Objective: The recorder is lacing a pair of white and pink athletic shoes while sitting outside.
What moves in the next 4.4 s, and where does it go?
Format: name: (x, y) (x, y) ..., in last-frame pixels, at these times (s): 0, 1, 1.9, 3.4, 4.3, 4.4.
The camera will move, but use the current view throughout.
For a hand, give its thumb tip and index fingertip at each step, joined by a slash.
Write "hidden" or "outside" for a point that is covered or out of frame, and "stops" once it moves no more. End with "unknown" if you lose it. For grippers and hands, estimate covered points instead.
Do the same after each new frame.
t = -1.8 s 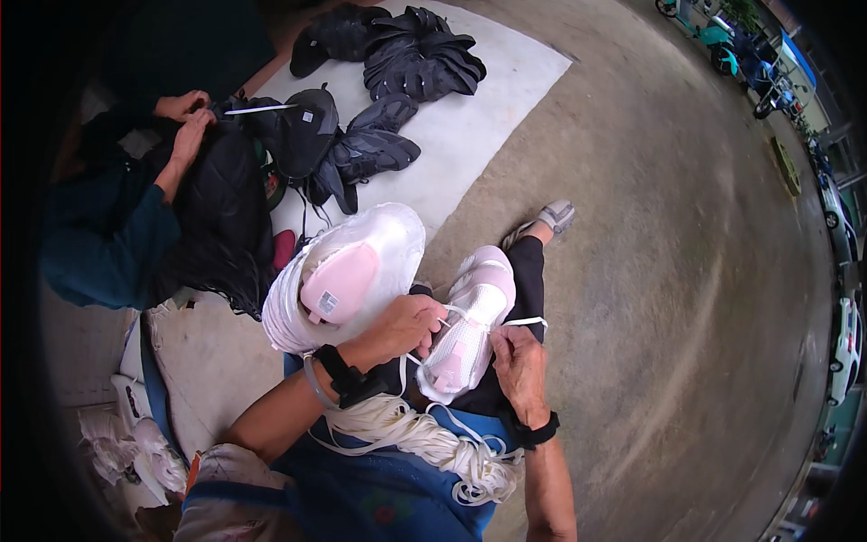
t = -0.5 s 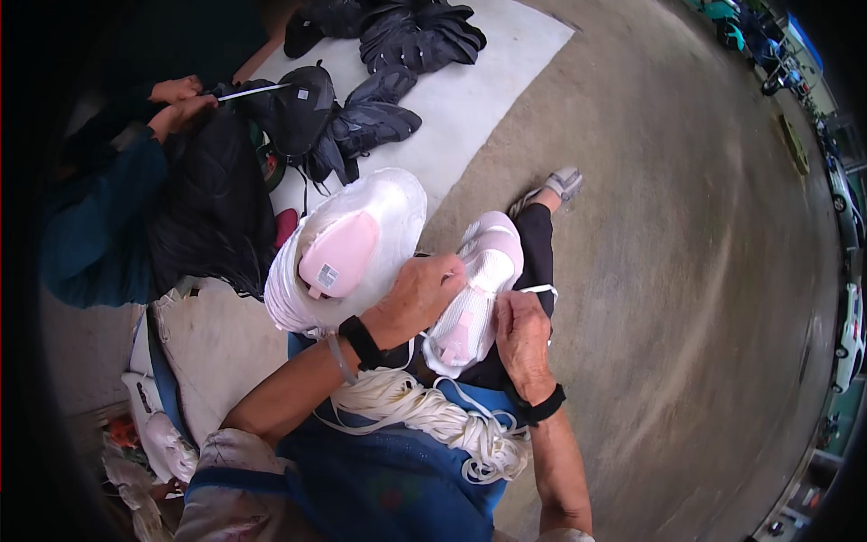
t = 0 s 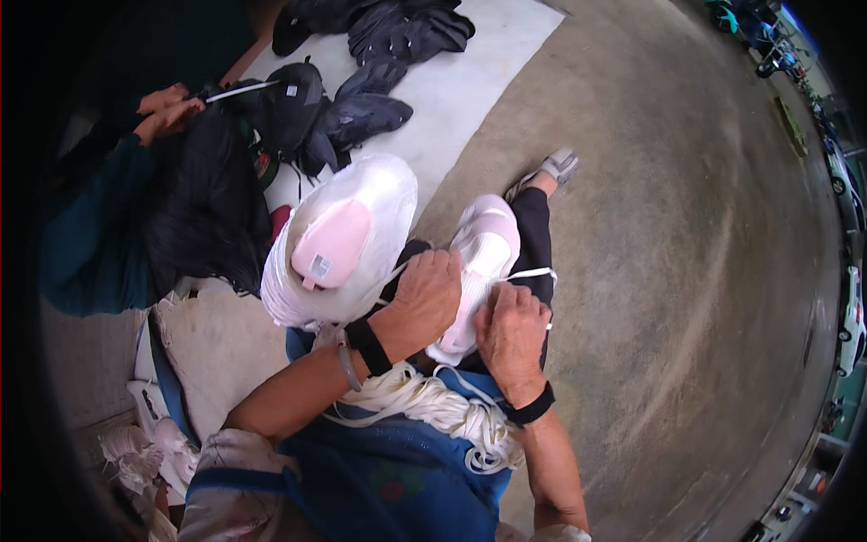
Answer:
left hand: (447, 290)/(453, 255) (472, 286)/(470, 276) (458, 281)/(462, 266) (447, 286)/(457, 269) (451, 271)/(453, 261) (451, 271)/(455, 260)
right hand: (487, 312)/(500, 297) (491, 307)/(496, 285) (491, 310)/(493, 285) (457, 284)/(471, 276) (463, 276)/(471, 278) (464, 276)/(472, 277)

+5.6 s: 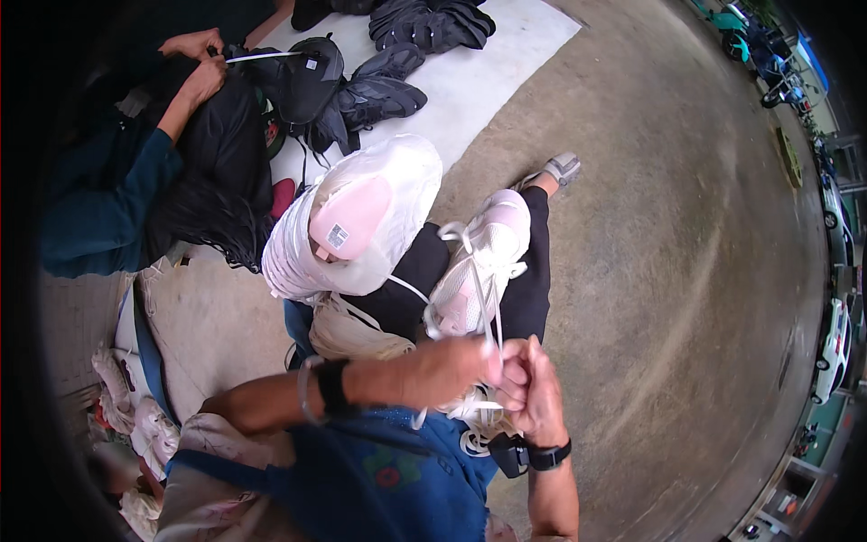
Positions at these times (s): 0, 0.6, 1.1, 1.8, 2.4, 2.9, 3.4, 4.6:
white shoelace: (488, 305) (492, 322) (482, 317) (491, 323) (453, 335) (466, 277) (476, 266) (442, 228)
left hand: (489, 380)/(491, 374) (468, 289)/(460, 286) (470, 246)/(469, 241) (459, 249)/(459, 255) (449, 309)/(435, 321) (451, 287)/(437, 282) (447, 276)/(438, 266) (400, 165)/(422, 185)
right hand: (534, 338)/(501, 354) (466, 368)/(447, 366) (450, 351)/(429, 358) (456, 387)/(435, 387) (475, 337)/(489, 316) (502, 291)/(512, 268) (498, 299)/(510, 269) (532, 330)/(512, 327)

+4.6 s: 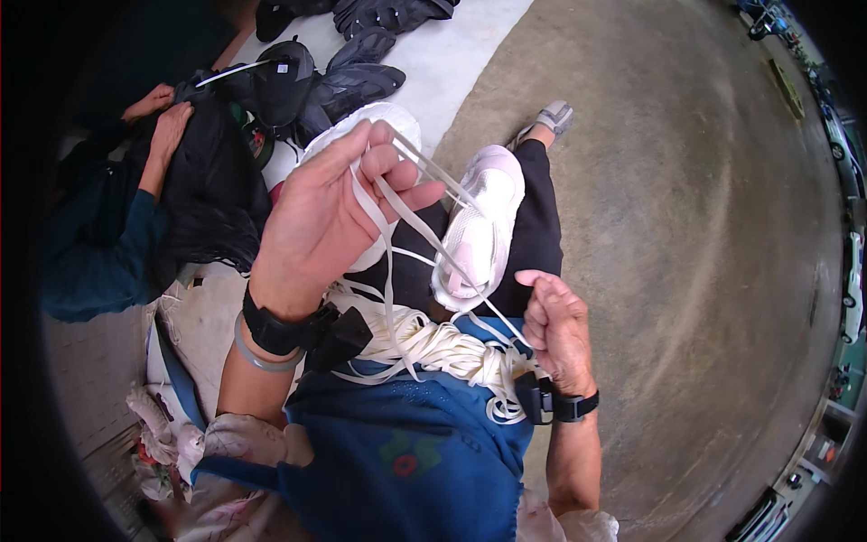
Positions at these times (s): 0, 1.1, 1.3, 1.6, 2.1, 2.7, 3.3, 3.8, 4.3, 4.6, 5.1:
white shoelace: (420, 183) (462, 326) (472, 326) (488, 271) (485, 253) (466, 233) (469, 210) (494, 255) (484, 256) (492, 261) (455, 261)
left hand: (357, 124)/(380, 137) (410, 441)/(412, 454) (440, 465)/(439, 468) (426, 438)/(418, 443) (449, 250)/(442, 233) (446, 259)/(438, 241) (451, 271)/(446, 263) (444, 286)/(464, 228) (439, 294)/(457, 229) (443, 275)/(451, 224) (470, 233)/(481, 255)
right hand: (543, 279)/(521, 280) (547, 275)/(510, 282) (488, 279)/(455, 284) (490, 276)/(466, 283) (481, 285)/(505, 270) (471, 281)/(473, 244) (483, 275)/(481, 235) (495, 279)/(510, 271) (488, 280)/(501, 270) (494, 294)/(505, 300) (424, 338)/(429, 342)

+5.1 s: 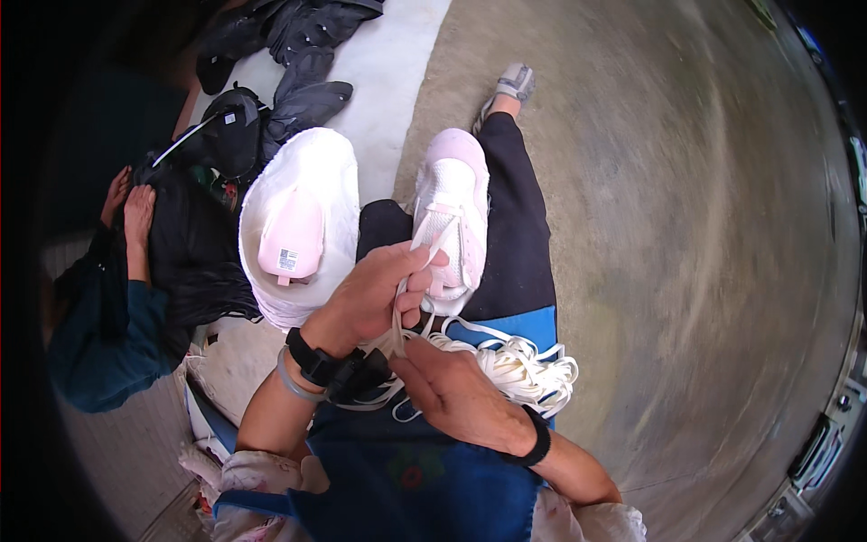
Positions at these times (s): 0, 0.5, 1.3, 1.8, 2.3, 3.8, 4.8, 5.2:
white shoelace: (413, 278) (460, 274) (485, 272) (458, 289) (448, 314) (500, 231) (478, 227) (447, 227)
left hand: (424, 244)/(446, 261) (467, 340)/(464, 336) (504, 378)/(493, 367) (447, 394)/(440, 391) (442, 415)/(435, 412) (315, 285)/(321, 262) (394, 291)/(385, 291) (339, 262)/(335, 259)
right hand: (396, 367)/(405, 369) (481, 284)/(472, 285) (481, 255)/(463, 260) (455, 270)/(439, 274) (440, 284)/(449, 268) (574, 234)/(574, 236) (552, 291)/(550, 284) (485, 287)/(489, 277)

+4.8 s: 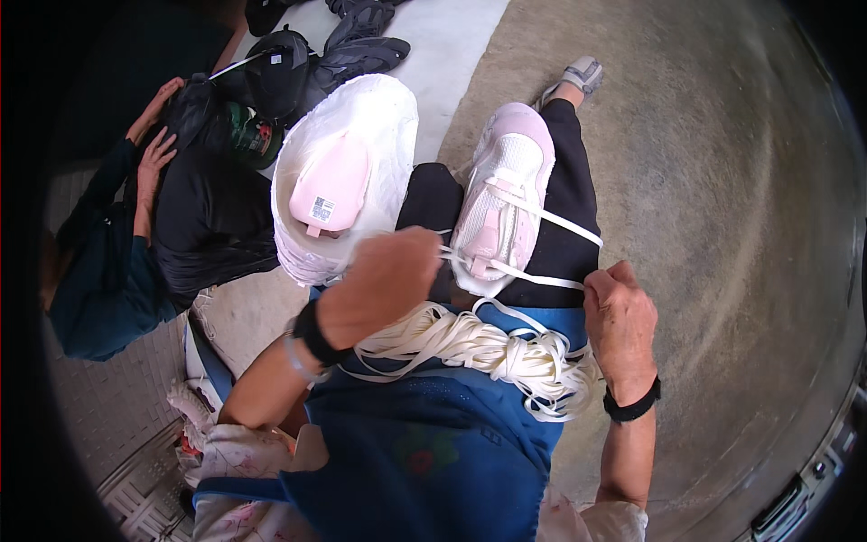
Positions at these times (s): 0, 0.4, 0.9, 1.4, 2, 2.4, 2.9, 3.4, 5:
white shoelace: (535, 211) (505, 204) (506, 205) (512, 199) (512, 197) (509, 198) (504, 198) (508, 200) (499, 197)
left hand: (432, 262)/(423, 259) (380, 220)/(375, 216) (450, 203)/(455, 195) (468, 188)/(460, 192) (446, 211)/(446, 205) (451, 209)/(452, 205) (459, 184)/(458, 189) (472, 185)/(468, 183) (471, 230)/(472, 181)
right hand: (595, 294)/(595, 286) (529, 275)/(537, 267) (552, 231)/(556, 211) (555, 219)/(560, 223) (553, 245)/(553, 241) (542, 227)/(542, 216) (548, 215)/(547, 218) (548, 214)/(544, 221) (516, 229)/(520, 216)

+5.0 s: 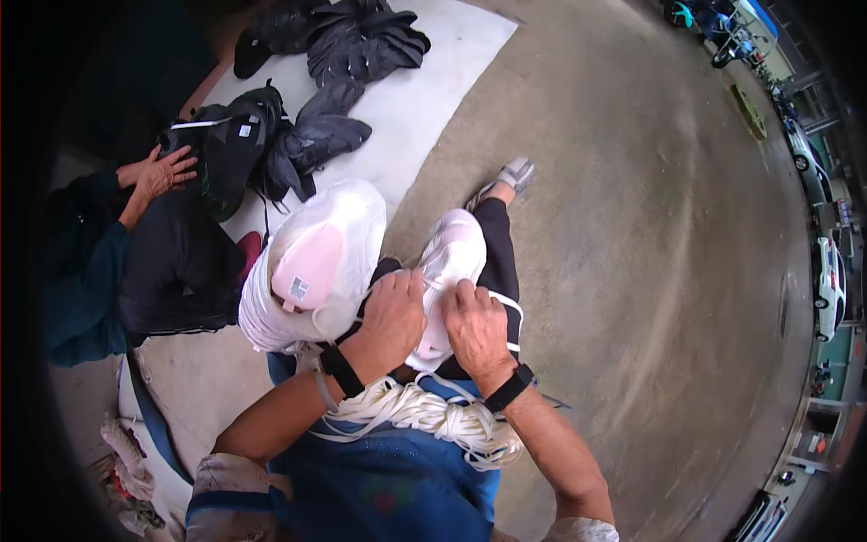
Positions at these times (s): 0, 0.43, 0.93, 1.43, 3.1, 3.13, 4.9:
white shoelace: (439, 287) (466, 288) (479, 293) (459, 285) (489, 289) (486, 287) (431, 379)
left hand: (415, 313)/(418, 273) (417, 307)/(416, 264) (415, 298)/(418, 279) (390, 297)/(403, 270) (447, 260)/(438, 216) (442, 259)/(435, 214) (446, 324)/(454, 347)
right hand: (452, 313)/(455, 303) (430, 311)/(435, 306) (425, 293)/(430, 291) (409, 295)/(413, 287) (384, 345)/(383, 352) (375, 342)/(376, 349) (620, 462)/(602, 462)

